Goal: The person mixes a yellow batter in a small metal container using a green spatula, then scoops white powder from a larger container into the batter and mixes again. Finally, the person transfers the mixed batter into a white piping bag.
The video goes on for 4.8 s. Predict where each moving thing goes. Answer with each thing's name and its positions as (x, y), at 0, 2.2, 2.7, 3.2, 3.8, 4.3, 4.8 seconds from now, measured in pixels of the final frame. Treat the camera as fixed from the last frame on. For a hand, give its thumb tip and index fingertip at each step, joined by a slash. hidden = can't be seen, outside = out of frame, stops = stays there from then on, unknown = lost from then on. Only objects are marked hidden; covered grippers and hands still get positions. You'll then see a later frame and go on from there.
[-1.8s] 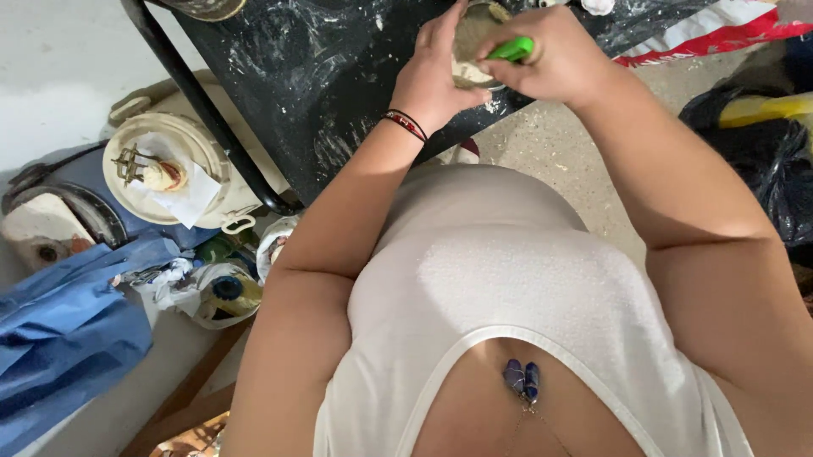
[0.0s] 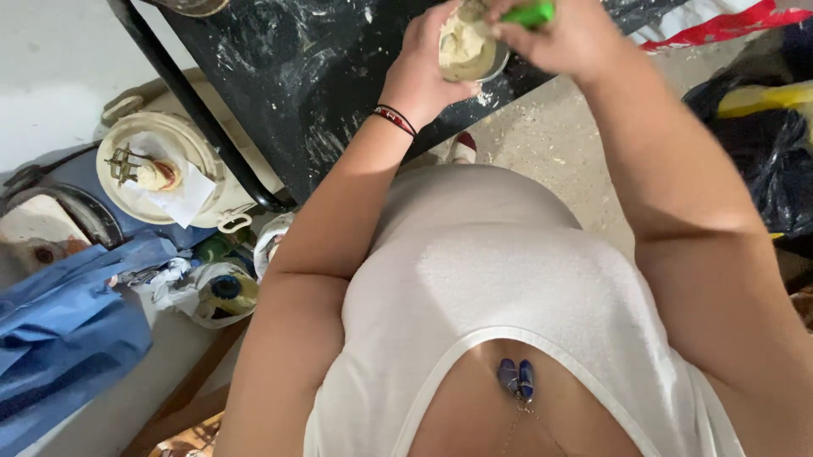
small round container of yellow batter: (471, 44) (472, 17) (505, 14) (525, 12) (518, 4) (529, 4) (537, 5)
green spatula: (511, 16) (501, 22) (523, 32) (540, 13) outside outside outside
left hand: (473, 92)/(453, 5) (422, 1)/outside (456, 4)/outside (475, 1)/outside outside outside outside
right hand: (492, 30)/(491, 15) (500, 37)/(546, 33) (550, 21)/(569, 11) (592, 1)/outside outside (579, 14)/(594, 0) outside

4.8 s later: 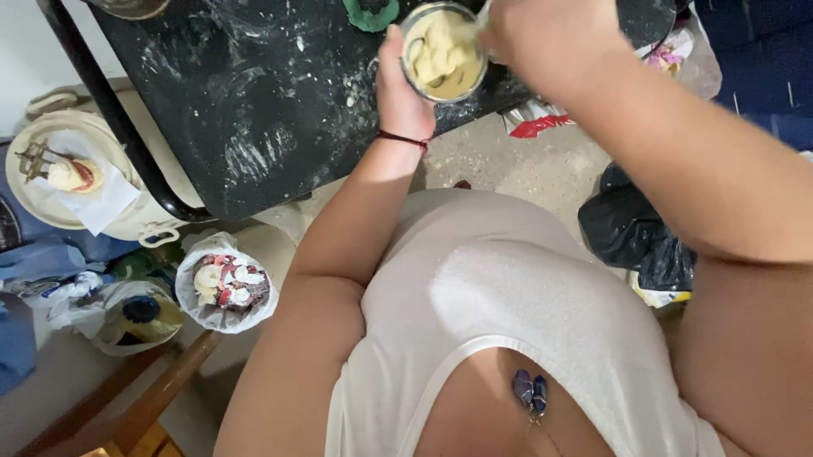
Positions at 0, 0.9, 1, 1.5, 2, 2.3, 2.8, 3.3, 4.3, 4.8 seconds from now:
small round container of yellow batter: (442, 52) (454, 53) (442, 51) (448, 49) (445, 27) (429, 19) (445, 37) (452, 33) (464, 61) (456, 57)
green spatula: (475, 28) (474, 26) (483, 45) (516, 60) (502, 50) (556, 19) outside outside hidden hidden
left hand: (392, 31)/(429, 20) (405, 31)/(442, 23) (396, 30)/(435, 19) (395, 19)/(443, 14) outside outside outside outside (440, 52)/(448, 9) (427, 42)/(421, 26)
right hand: (514, 52)/(521, 50) (488, 42)/(510, 33) (488, 53)/(525, 43) (535, 61)/(525, 51) (514, 48)/(514, 66) (570, 24)/(561, 42) (498, 19)/outside outside unknown

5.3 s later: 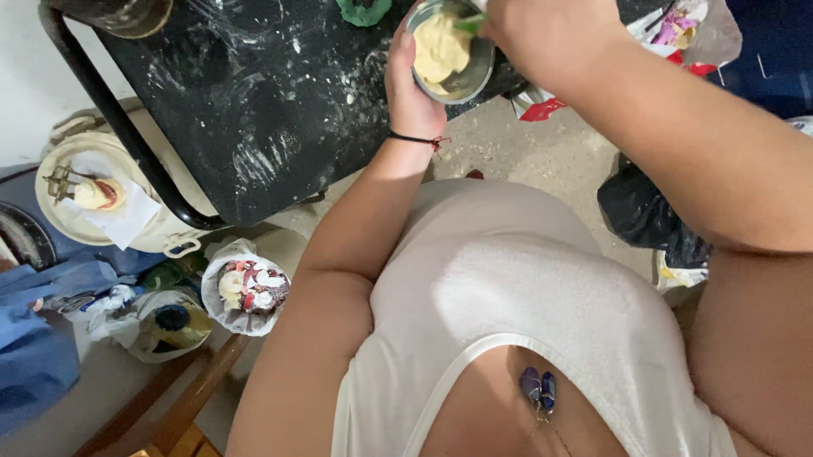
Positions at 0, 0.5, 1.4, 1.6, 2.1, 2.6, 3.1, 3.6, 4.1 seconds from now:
small round container of yellow batter: (448, 49) (438, 49) (439, 43) (456, 47) (449, 42) (432, 43) (420, 52) (380, 62) (391, 72)
green spatula: hidden (457, 72) (464, 66) (479, 12) (472, 36) (465, 59) (473, 48) (482, 78) (484, 105)
left hand: (404, 39)/(420, 4) (399, 33)/(416, 0) (398, 22)/outside (411, 27)/(443, 7) (407, 22)/(441, 2) (388, 25)/(416, 4) (355, 30)/(405, 14) (317, 32)/(365, 23) (333, 45)/(372, 38)

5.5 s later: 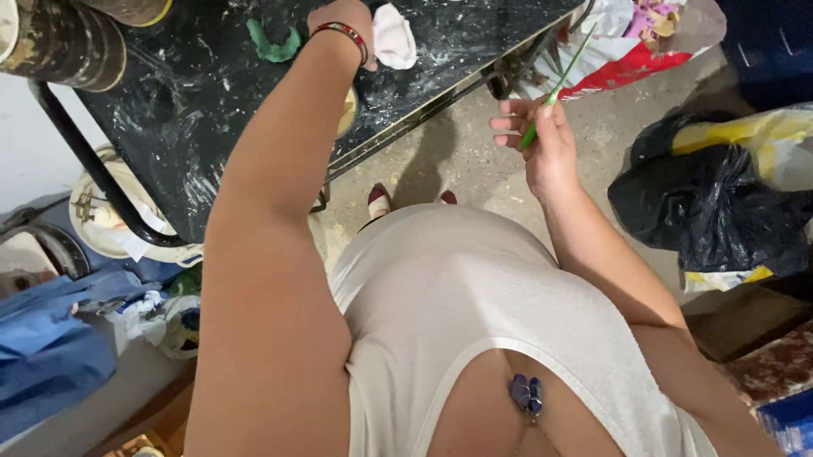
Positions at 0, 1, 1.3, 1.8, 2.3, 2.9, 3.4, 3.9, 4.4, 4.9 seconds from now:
green spatula: (554, 94) (427, 67) (327, 107) (344, 121) (358, 94) (301, 109) (314, 115) (317, 96) (340, 89) (347, 87)
white piping bag: (393, 36) (185, 88) (225, 119) (241, 97) (238, 104) (283, 95) (285, 105) (258, 104) (304, 122) (316, 128)
left hand: (373, 65)/(354, 31) (220, 113)/(226, 99) (252, 144)/(256, 125) (269, 124)/(279, 107) (265, 127)/(268, 112) (299, 123)/(306, 109) (297, 127)/(307, 116) (278, 130)/(283, 122) (315, 141)/(320, 133) (323, 143)/(330, 132)
right hand: (544, 107)/(527, 113) (445, 80)/(452, 65) (338, 111)/(337, 98) (357, 119)/(356, 111) (378, 93)/(378, 88) (313, 128)/(322, 108) (319, 127)/(324, 108) (323, 105)/(326, 93) (340, 82)/(340, 82) (346, 80)/(349, 81)

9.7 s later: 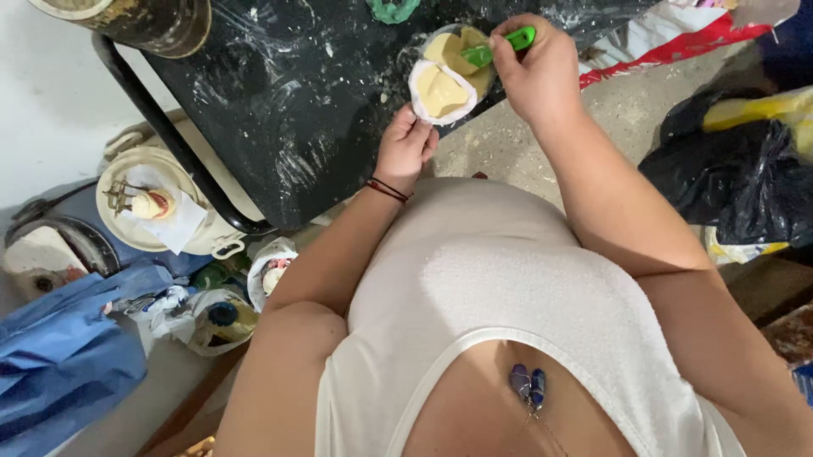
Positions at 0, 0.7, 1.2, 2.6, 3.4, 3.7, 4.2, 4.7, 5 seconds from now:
green spatula: (497, 48) (495, 48) (497, 51) (498, 53) (498, 57) (497, 58) (497, 75) (491, 87) (515, 72)
white piping bag: (441, 93) (440, 93) (437, 93) (445, 96) (443, 96) (439, 96) (408, 73) (394, 76) (388, 83)
left hand: (428, 113)/(435, 109) (427, 117)/(432, 106) (426, 115)/(432, 111) (431, 118)/(437, 116) (429, 117)/(435, 114) (428, 116)/(433, 117) (407, 106)/(406, 82) (400, 109)/(399, 84) (391, 114)/(389, 95)
right hand: (497, 39)/(496, 41) (497, 40)/(498, 40) (498, 42)/(497, 43) (499, 50)/(497, 51) (499, 51)/(497, 51) (496, 55)/(493, 54) (493, 82)/(496, 68) (510, 78)/(500, 78) (542, 70)/(531, 68)

